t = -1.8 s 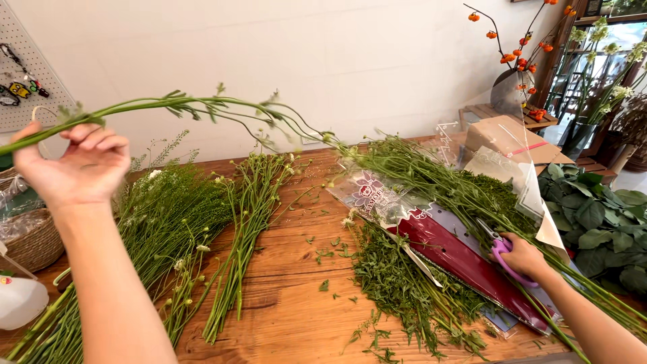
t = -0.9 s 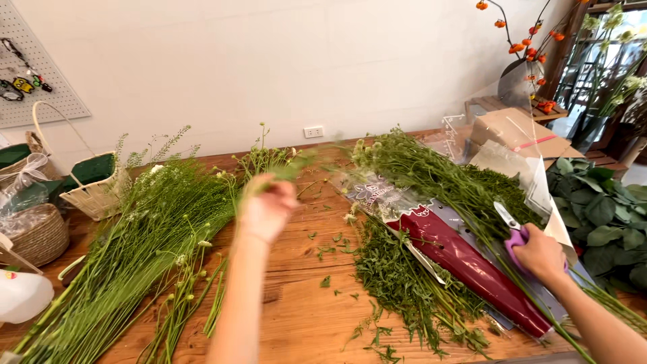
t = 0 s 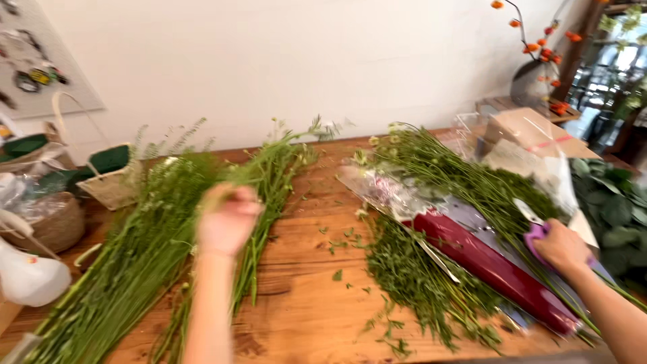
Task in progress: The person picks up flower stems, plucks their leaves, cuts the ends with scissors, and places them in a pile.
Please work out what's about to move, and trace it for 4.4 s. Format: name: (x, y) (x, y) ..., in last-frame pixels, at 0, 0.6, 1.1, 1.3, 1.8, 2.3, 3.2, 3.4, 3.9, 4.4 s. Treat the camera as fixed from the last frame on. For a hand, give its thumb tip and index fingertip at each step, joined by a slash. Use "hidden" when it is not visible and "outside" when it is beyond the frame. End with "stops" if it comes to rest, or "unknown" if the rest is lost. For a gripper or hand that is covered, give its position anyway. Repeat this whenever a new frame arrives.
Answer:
purple-handled scissors: (537, 232) (466, 212) (427, 195) (417, 177) (447, 140) (408, 162) (425, 172) (447, 178) (474, 187) (471, 209)
long branching flower stem: (253, 170) (345, 279) (354, 254) (329, 223) (288, 213) (283, 176) (327, 190) (297, 168) (335, 182) (328, 183)
left hand: (233, 188)/(226, 192) (345, 308)/(329, 310) (368, 231)/(366, 220) (342, 215)/(346, 206) (294, 212)/(300, 211) (289, 168)/(300, 165) (331, 167)/(338, 168) (299, 144)/(307, 145) (336, 180)/(339, 183) (318, 163)/(322, 164)
right hand: (532, 234)/(542, 234) (459, 219)/(459, 216) (406, 198)/(411, 186) (397, 181)/(407, 167) (433, 144)/(445, 136) (387, 171)/(399, 149) (412, 189)/(414, 181) (427, 190)/(433, 184) (453, 189)/(458, 178) (459, 219)/(468, 202)

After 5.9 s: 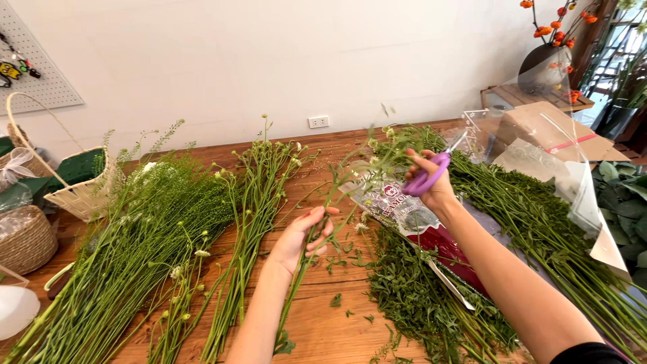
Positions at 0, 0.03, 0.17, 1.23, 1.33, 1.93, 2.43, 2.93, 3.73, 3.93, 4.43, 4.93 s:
purple-handled scissors: (438, 164) (442, 163) (459, 166) (462, 154) (482, 147) (489, 173) (476, 193) (495, 205) (431, 268) (442, 276) (468, 245) (479, 306)
long branching flower stem: (321, 217) (324, 217) (324, 218) (341, 206) (341, 212) (334, 242) (324, 247) (323, 242) (362, 195) (372, 199) (428, 201) (356, 196)
leafy flower stem: (404, 157) (406, 158) (417, 162) (429, 151) (442, 147) (465, 179) (455, 192) hidden hidden hidden hidden hidden
left hand: (324, 211)/(338, 211) (326, 211)/(339, 211) (328, 210)/(340, 210) (345, 194)/(361, 196) (346, 204)/(362, 207) (339, 235)/(353, 238) (333, 235)/(346, 238) (331, 226)/(342, 227) (347, 129)/(348, 126) (347, 129)/(345, 130) (460, 227)/(448, 225) (369, 194)/(367, 197)
right hand: (412, 159)/(422, 154) (416, 158)/(426, 155) (436, 159)/(442, 155) (442, 140)/(443, 143) (463, 131)/(462, 137) (458, 185)/(470, 168) (450, 203)/(460, 181) (475, 191)/(473, 202) (403, 287)/(414, 270) (412, 299)/(426, 274) (428, 252)/(450, 245) (487, 270)/(462, 321)

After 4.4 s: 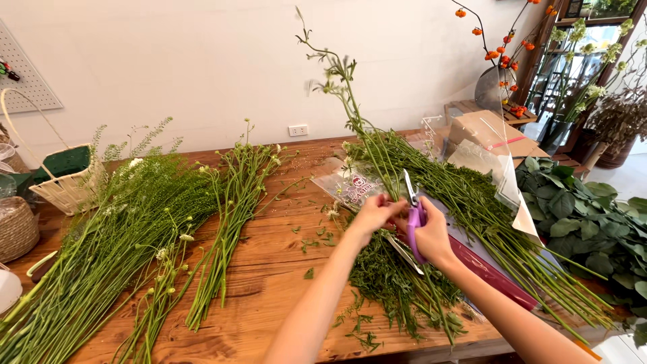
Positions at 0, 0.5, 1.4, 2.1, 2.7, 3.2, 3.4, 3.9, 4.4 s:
purple-handled scissors: (414, 214) (424, 264) (422, 242) (424, 256) (402, 244) (414, 257) (431, 247) (445, 274) (422, 267)
long branching flower stem: (384, 182) (328, 184) (351, 202) (340, 199) (365, 210) (381, 217) (401, 218) (397, 227) (374, 222)
left hand: (410, 203)/(402, 205) (338, 182)/(337, 185) (380, 215)/(376, 223) (361, 219)/(353, 229) (350, 211)/(356, 218) (378, 231)/(376, 235) (396, 253)/(400, 249) (376, 217)/(379, 220) (382, 245)/(381, 236)
right hand: (384, 222)/(401, 216) (429, 234)/(412, 279) (401, 257)/(409, 246) (401, 267)/(410, 261) (374, 250)/(389, 238) (387, 262)/(400, 253) (404, 250)/(415, 244) (419, 284)/(427, 278) (397, 277)/(401, 265)

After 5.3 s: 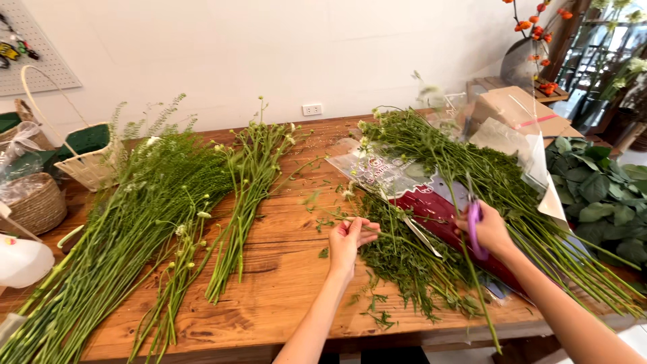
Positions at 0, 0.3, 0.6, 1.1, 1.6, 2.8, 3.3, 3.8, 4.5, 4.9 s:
purple-handled scissors: (474, 214) (437, 216) (407, 210) (411, 206) (401, 219) (383, 226) (377, 228) (395, 211) (381, 202) (388, 228)
long branching flower stem: (458, 212) (447, 228) (437, 215) stops
short flower sprig: (358, 192) (379, 207) (381, 191) (374, 187) (377, 195) (363, 194) (365, 196) (369, 198) (347, 199) (169, 238)
left hand: (358, 218)/(368, 223) (392, 240)/(396, 248) (412, 254)/(413, 262) (385, 205)/(379, 216) (383, 224)/(379, 236) (342, 186)/(326, 171) (328, 197)/(320, 189) (300, 155)/(301, 164) (328, 210)/(324, 209) (177, 264)/(175, 275)
right hand: (451, 227)/(460, 217) (407, 220)/(421, 213) (384, 217)/(395, 208) (383, 213)/(395, 205) (383, 231)/(391, 221) (354, 235)/(369, 224) (357, 244)/(368, 232) (369, 223)/(382, 212) (351, 197)/(359, 200) (365, 236)/(376, 229)

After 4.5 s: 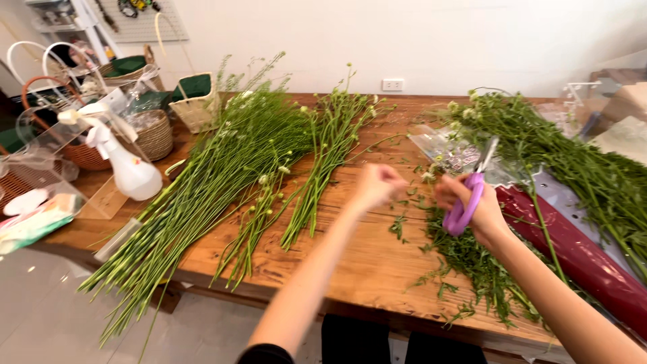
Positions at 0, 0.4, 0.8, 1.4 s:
purple-handled scissors: (472, 187) (470, 217) (528, 209) (510, 213)
long branching flower stem: (539, 212) (539, 212) (546, 228) (535, 218)
short flower sprig: (437, 177) (252, 183) (254, 169) (259, 158)
left hand: (408, 185)/(404, 184) (254, 208)/(251, 217) (255, 203)/(252, 202) (442, 196)/(443, 193)
right hand: (439, 177)/(447, 181) (442, 220)/(454, 216) (498, 215)/(514, 207) (504, 223)/(505, 209)

